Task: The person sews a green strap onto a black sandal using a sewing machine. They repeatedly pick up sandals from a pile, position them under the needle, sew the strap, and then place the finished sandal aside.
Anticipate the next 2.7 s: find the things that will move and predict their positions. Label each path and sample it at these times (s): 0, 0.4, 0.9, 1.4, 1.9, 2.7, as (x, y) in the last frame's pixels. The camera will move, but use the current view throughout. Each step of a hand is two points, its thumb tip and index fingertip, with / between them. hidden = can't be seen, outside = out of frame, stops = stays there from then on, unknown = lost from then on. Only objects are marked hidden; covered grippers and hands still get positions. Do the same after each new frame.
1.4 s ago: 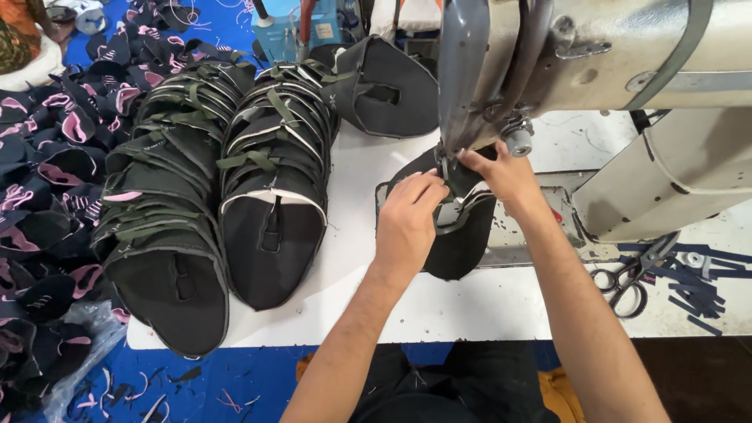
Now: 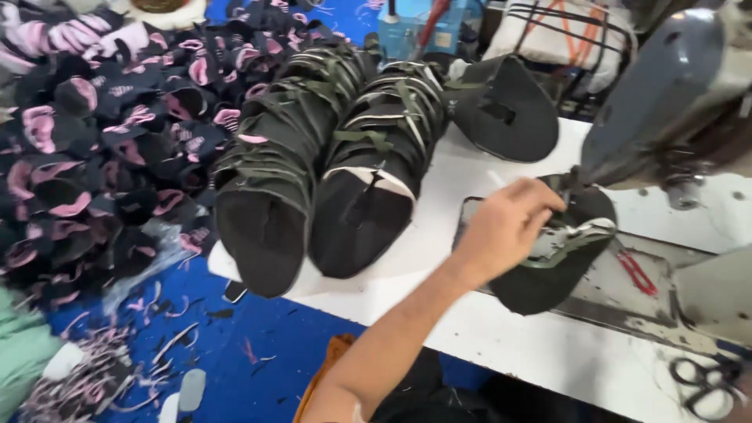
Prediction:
black sandal upper with green strap: (546, 244) (541, 249) (531, 235) (534, 231) (532, 231) (553, 218)
left hand: (536, 210)/(546, 197) (533, 229)/(522, 215) (533, 199)/(523, 190) (534, 193)/(524, 184) (498, 200)/(504, 194) (530, 236)/(535, 231)

